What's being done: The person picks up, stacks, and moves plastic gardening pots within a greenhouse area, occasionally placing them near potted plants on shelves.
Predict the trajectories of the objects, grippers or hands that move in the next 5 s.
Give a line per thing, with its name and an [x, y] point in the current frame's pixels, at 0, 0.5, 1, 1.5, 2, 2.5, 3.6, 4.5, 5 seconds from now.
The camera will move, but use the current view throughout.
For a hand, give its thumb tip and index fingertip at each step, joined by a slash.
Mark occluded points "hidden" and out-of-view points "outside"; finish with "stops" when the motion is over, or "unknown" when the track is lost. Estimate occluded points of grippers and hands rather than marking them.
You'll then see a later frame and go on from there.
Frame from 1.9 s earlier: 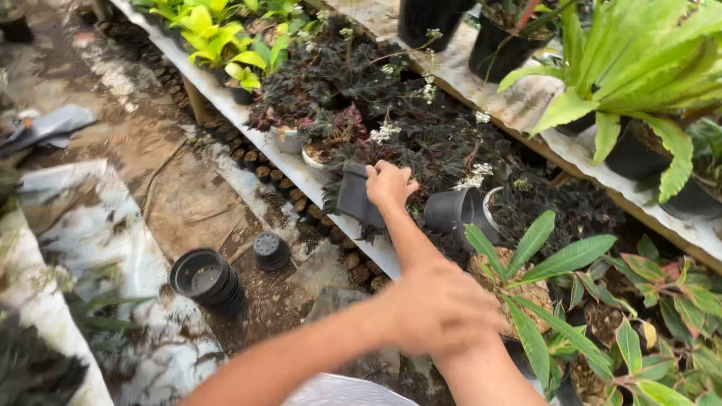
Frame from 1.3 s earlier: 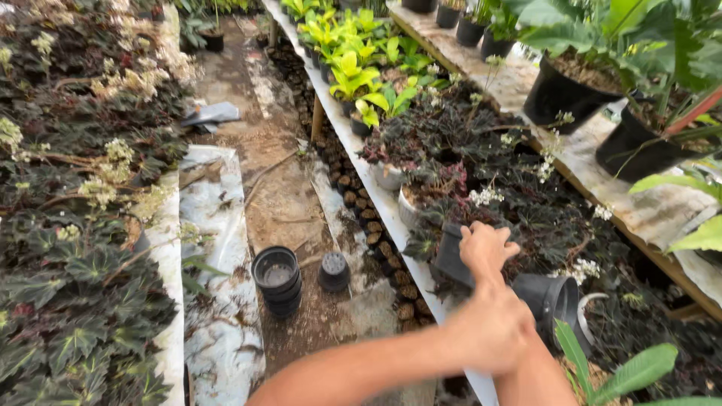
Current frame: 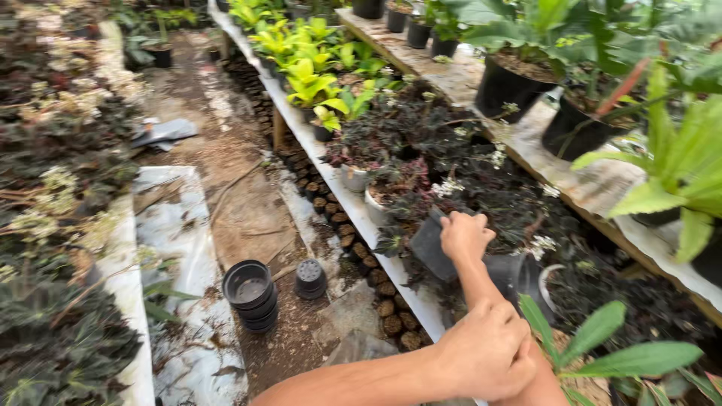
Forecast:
black plastic pot: [435, 242] [444, 234] [449, 216] [477, 241] [493, 261] [455, 264] [444, 276] [454, 270] [433, 257]
left hand: [523, 353]/[507, 341] [534, 386]/[528, 386] [412, 203]/[404, 202] [437, 240]/[434, 233] [450, 277]/[440, 258] [411, 280]/[403, 262] [398, 308]/[399, 298] [413, 314]/[406, 310] [405, 295]/[396, 306]
right hand: [444, 219]/[451, 224] [447, 219]/[453, 221] [438, 253]/[445, 250] [510, 297]/[520, 292] [472, 322]/[479, 313] [422, 315]/[427, 310] [423, 298]/[421, 314] [424, 304]/[423, 316] [418, 292]/[413, 301]

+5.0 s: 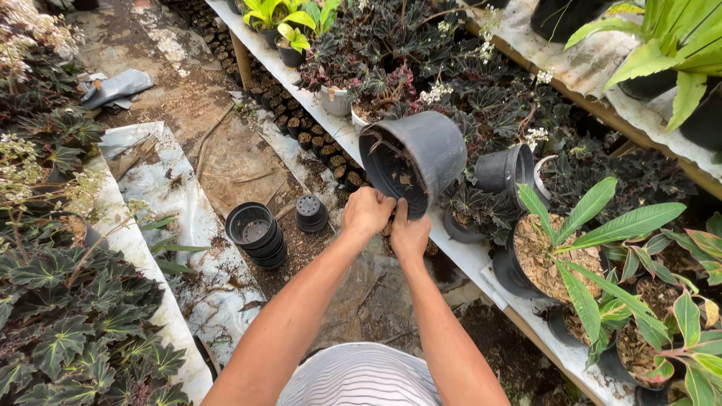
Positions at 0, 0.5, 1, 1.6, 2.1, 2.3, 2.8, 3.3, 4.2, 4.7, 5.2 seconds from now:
black plastic pot: [414, 161] [428, 152] [426, 156] [401, 153] [396, 182] [390, 184] [406, 167] [394, 144] [414, 182] [406, 216] [436, 247]
left hand: [391, 203]/[384, 214] [396, 181]/[395, 193] [407, 183]/[409, 170] [411, 185]/[409, 176] [409, 183]/[404, 176] [411, 177]/[402, 171] [423, 149]/[416, 150] [394, 162]/[389, 160] [383, 211]/[383, 206] [396, 159]/[365, 178] [391, 240]/[381, 248]
right hand: [403, 197]/[399, 207] [411, 190]/[412, 191] [418, 174]/[415, 199] [431, 169]/[441, 149] [414, 184]/[419, 180] [416, 173]/[423, 171] [430, 153]/[432, 167] [450, 161]/[449, 174] [480, 125]/[478, 153] [453, 172]/[461, 194] [463, 190]/[461, 207]

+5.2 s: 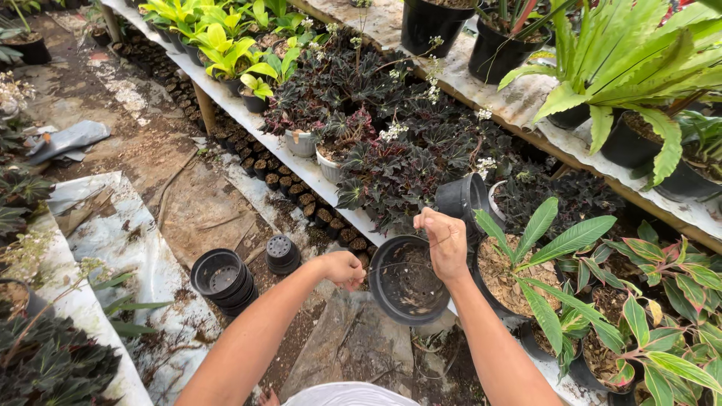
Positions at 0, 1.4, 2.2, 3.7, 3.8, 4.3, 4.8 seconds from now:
black plastic pot: [410, 279] [376, 210] [389, 201] [378, 221] [380, 222] [371, 235] [346, 240]
left hand: [366, 275]/[357, 284] [356, 207]/[347, 207] [353, 208]/[350, 208] [347, 215]/[342, 214] [348, 215]/[343, 216] [350, 204]/[344, 206] [351, 200]/[348, 196]
right hand: [428, 222]/[429, 238] [390, 222]/[374, 197] [391, 210]/[377, 185] [382, 217]/[376, 205] [381, 217]/[377, 206] [379, 216]/[377, 210] [364, 206]/[368, 210]

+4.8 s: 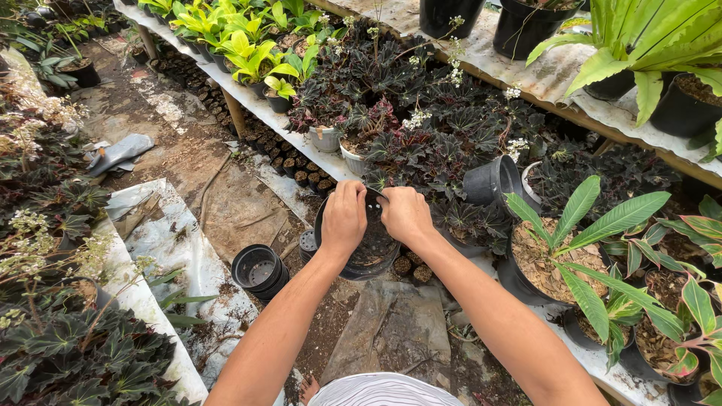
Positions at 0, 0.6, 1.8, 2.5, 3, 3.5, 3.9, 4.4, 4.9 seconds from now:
black plastic pot: [363, 235] [371, 232] [388, 201] [408, 204] [403, 200] [404, 195] [394, 237] [402, 232] [413, 203]
left hand: [365, 194]/[362, 190] [370, 189]/[363, 193] [393, 205]/[389, 207] [284, 273]/[286, 281] [227, 315]/[214, 312] [389, 206]/[368, 229] [386, 201]/[379, 223] [368, 225]/[377, 253] [380, 214]/[375, 208]
right hand: [380, 199]/[385, 203] [384, 198]/[389, 202] [415, 186]/[416, 192] [440, 199]/[440, 200] [435, 202]/[433, 201] [427, 209]/[436, 204] [413, 226]/[429, 205] [385, 233]/[396, 237] [384, 220]/[390, 219]

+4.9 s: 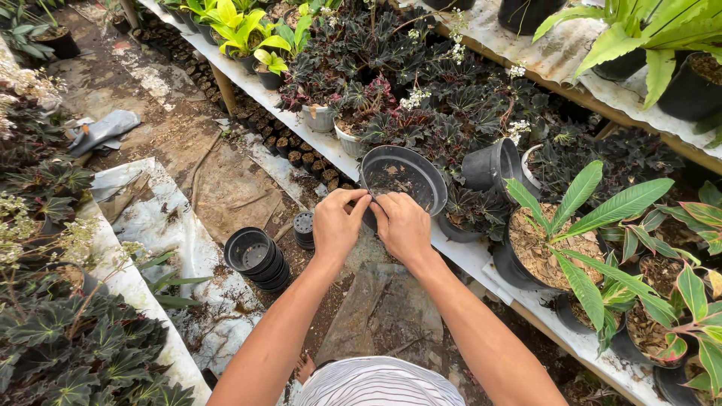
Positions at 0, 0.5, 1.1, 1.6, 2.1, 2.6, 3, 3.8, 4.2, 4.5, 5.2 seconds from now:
black plastic pot: [403, 185] [400, 180] [389, 189] [390, 173] [444, 151] [372, 204] [272, 237] [236, 246] stops
left hand: [368, 196]/[363, 190] [358, 197]/[354, 193] [359, 201]/[347, 204] [364, 197]/[363, 212] [341, 243]/[338, 254] [264, 300]/[272, 313] [248, 332]/[255, 341] [234, 327]/[238, 329] [185, 329]/[184, 341] [223, 321]/[216, 322] [494, 155]/[467, 151]
right hand: [372, 203]/[379, 201] [373, 209]/[370, 197] [372, 218]/[372, 212] [376, 202]/[376, 199] [431, 176]/[437, 174] [368, 213]/[368, 206] [268, 253]/[274, 251] [256, 283]/[259, 280] [353, 327]/[360, 329] [379, 315]/[379, 316] [525, 269]/[517, 269]

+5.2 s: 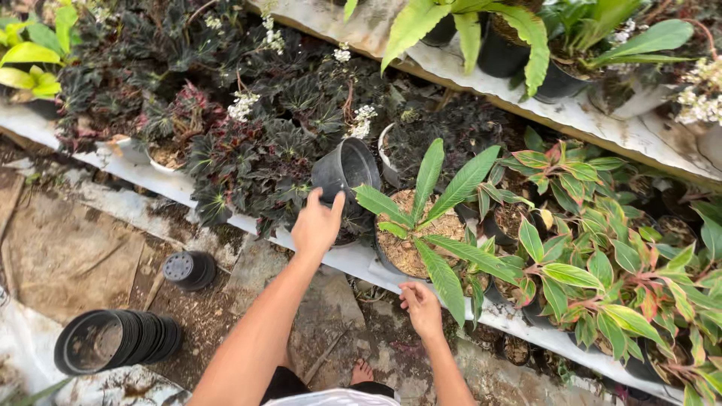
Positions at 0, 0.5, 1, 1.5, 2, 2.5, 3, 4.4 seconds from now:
black plastic pot: [345, 175] [370, 146] [479, 133] [475, 187] [481, 202] [482, 217] [429, 211] [501, 156]
left hand: [343, 197]/[317, 191] [342, 147]/[342, 158] [478, 167]/[476, 143] [490, 175]/[475, 160] [499, 193]/[491, 184] [485, 196]/[484, 199] [437, 183]/[437, 187] [444, 173]/[450, 163]
right hand: [405, 288]/[399, 288] [411, 280]/[406, 278] [528, 185]/[537, 186] [557, 231]/[549, 224] [552, 246]/[553, 239] [545, 254]/[563, 248] [449, 223]/[450, 222] [461, 194]/[469, 196]

